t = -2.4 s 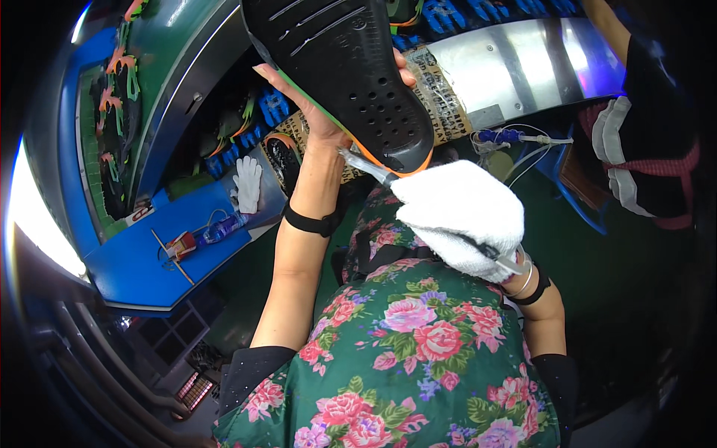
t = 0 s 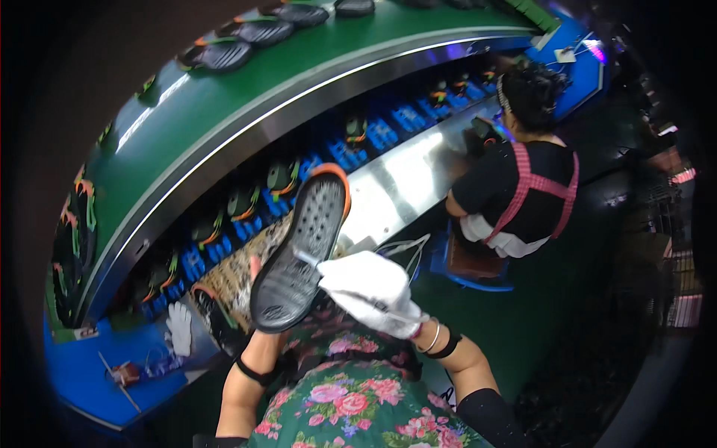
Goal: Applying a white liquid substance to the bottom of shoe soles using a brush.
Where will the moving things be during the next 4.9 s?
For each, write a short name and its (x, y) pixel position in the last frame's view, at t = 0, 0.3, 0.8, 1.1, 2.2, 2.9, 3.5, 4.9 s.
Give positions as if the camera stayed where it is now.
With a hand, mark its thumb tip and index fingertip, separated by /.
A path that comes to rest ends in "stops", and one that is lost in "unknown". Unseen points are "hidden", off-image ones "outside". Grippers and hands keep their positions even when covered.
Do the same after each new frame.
glue brush with black handle and tube: (322, 267) (324, 239) (302, 245) (293, 259) (298, 269) (303, 305) (311, 288) (313, 254)
black shoe sole with orange and green trim: (300, 249) (321, 249) (317, 256) (311, 243) (262, 215) (282, 218) (336, 212) (117, 186)
left hand: (268, 261)/(286, 249) (276, 262)/(324, 241) (283, 266)/(326, 252) (278, 258)/(324, 247) (232, 228)/(292, 192) (230, 227)/(304, 195) (267, 215)/(306, 211) (102, 228)/(125, 179)
right hand: (336, 288)/(330, 278) (344, 273)/(331, 262) (329, 276)/(315, 259) (325, 278)/(311, 265) (320, 303)/(306, 296) (328, 325)/(317, 318) (338, 316)/(318, 311) (324, 257)/(318, 245)

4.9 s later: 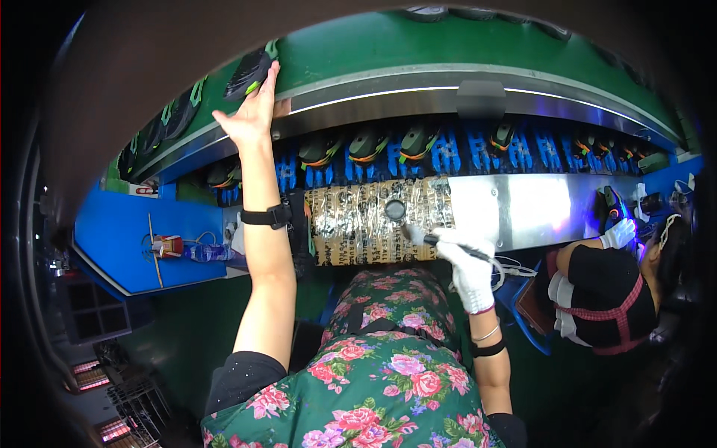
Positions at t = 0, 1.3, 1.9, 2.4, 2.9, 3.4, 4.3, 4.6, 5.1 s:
glue brush with black handle and tube: (435, 241) (446, 259) (448, 249) (430, 246) (462, 243) (429, 259) (439, 273) (444, 275) (445, 284)
black shoe sole with orange and green trim: hidden (388, 267) (414, 258) (428, 248) (428, 261) (420, 240) (425, 224) (421, 213) (434, 208)
left hand: (216, 109)/(263, 71) (373, 188)/(390, 197) (364, 225)/(434, 245) (372, 228)/(440, 234) (383, 230)/(439, 229) (377, 219)/(442, 231) (379, 201)/(455, 225) (371, 191)/(455, 211) (383, 180)/(464, 198)
right hand: (442, 249)/(443, 235) (453, 275)/(456, 260) (453, 269)/(456, 254) (438, 282)/(437, 267) (456, 280)/(458, 271) (435, 296)/(429, 281) (439, 309)/(436, 298) (446, 309)/(448, 296) (453, 308)/(453, 299)

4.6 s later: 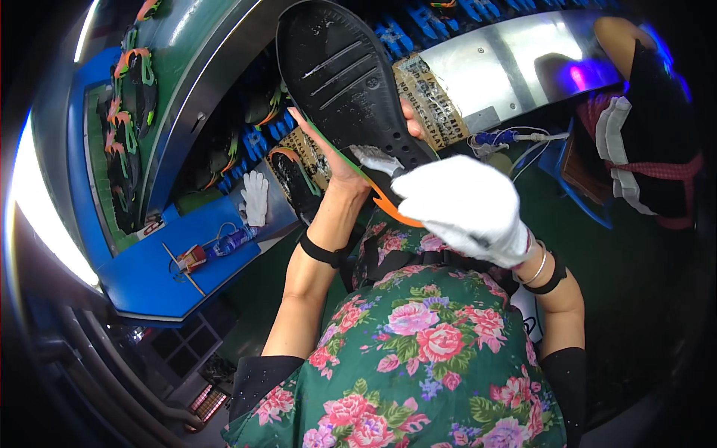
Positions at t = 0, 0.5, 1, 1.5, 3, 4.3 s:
glue brush with black handle and tube: (397, 171) (403, 183) (412, 181) (420, 180) (432, 193) (431, 210)
black shoe sole with orange and green trim: (350, 109) (353, 94) (349, 89) (349, 83) (367, 90) (434, 113)
left hand: (284, 117)/(389, 85) (273, 102)/(387, 64) (260, 95)/(383, 52) (251, 97)/(391, 57) (265, 81)/(401, 49) (388, 51)/(453, 92)
right hand: (424, 216)/(408, 199) (434, 211)/(420, 200) (439, 210)/(432, 200) (447, 214)/(437, 202) (456, 223)/(450, 207) (462, 220)/(455, 215)

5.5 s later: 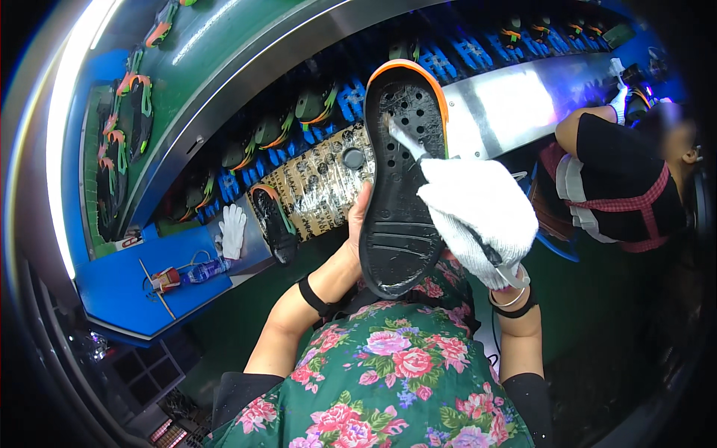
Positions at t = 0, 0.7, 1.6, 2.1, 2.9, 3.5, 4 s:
glue brush with black handle and tube: (423, 158) (394, 166) (405, 168) (383, 229) (400, 209) (420, 165) (400, 228)
black shoe sole with orange and green trim: (403, 179) (402, 166) (364, 128) (354, 127) (365, 120) (372, 129) (385, 126)
left hand: (347, 178)/(410, 169) (373, 175)/(418, 175) (327, 130)/(402, 100) (315, 122)/(394, 91) (316, 113)/(397, 93) (335, 121)/(414, 97) (317, 118)/(414, 101)
right hand: (437, 208)/(429, 193) (415, 216)/(399, 200) (418, 217)/(410, 206) (410, 252)/(398, 241) (422, 237)/(415, 224) (434, 201)/(432, 186) (426, 255)/(418, 244)

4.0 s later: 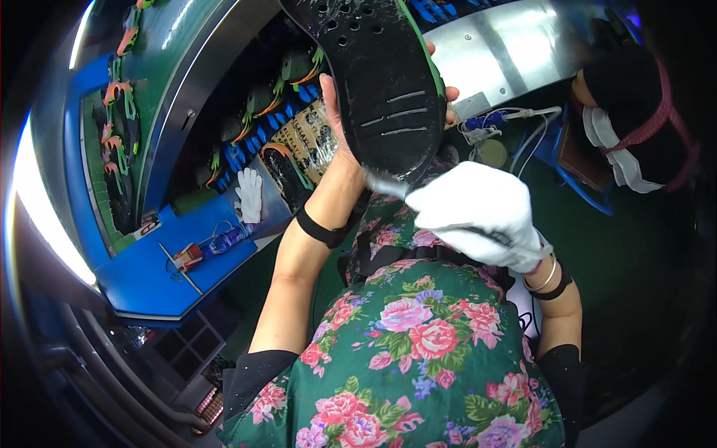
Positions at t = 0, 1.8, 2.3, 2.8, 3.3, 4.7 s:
glue brush with black handle and tube: (408, 194) (407, 115) (402, 126) (431, 123) (453, 126) (385, 8)
black shoe sole with orange and green trim: (381, 73) (167, 123) (137, 79) stops
black shoe sole with orange and green trim: hidden outside outside outside (150, 75) (382, 105)
left hand: (299, 76)/(415, 41) (143, 188)/(179, 87) (145, 79)/(171, 55) outside (153, 146)/(139, 136) (324, 118)/(409, 84)
right hand: (440, 224)/(429, 213) (428, 132)/(422, 114) (408, 135)/(401, 118) (441, 126)/(437, 113) (465, 128)/(461, 114) (418, 80)/(384, 50)

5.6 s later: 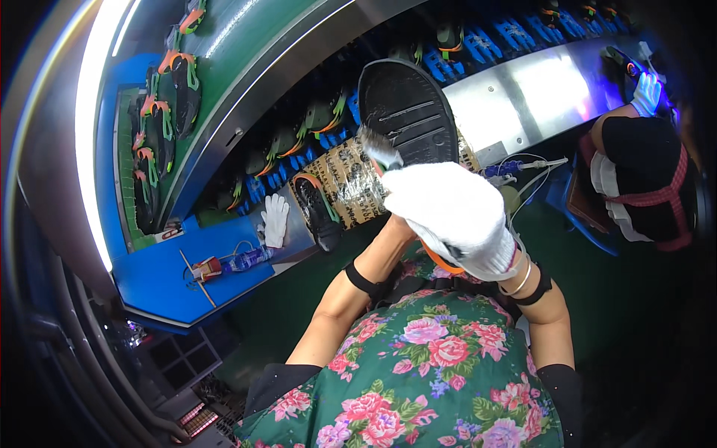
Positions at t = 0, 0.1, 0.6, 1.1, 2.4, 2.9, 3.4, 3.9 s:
glue brush with black handle and tube: (392, 165) (400, 177) (419, 167) (416, 197) (436, 205) (439, 207) (445, 204) (446, 199)
black shoe sole with orange and green trim: (412, 151) (409, 153) (411, 150) (406, 143) (412, 116) (409, 104) (409, 94) (416, 97)
left hand: (390, 171)/(413, 154) (388, 163)/(417, 147) (359, 157)/(436, 149) (352, 150)/(442, 150) (346, 127)/(426, 119) (356, 115)/(422, 115) (357, 110)/(422, 111) (345, 118)/(422, 104)
right hand: (427, 218)/(411, 198) (432, 212)/(419, 196) (437, 216)/(421, 196) (443, 229)/(426, 209) (459, 235)/(449, 218) (462, 233)/(453, 222) (463, 236)/(454, 222) (457, 241)/(451, 234)

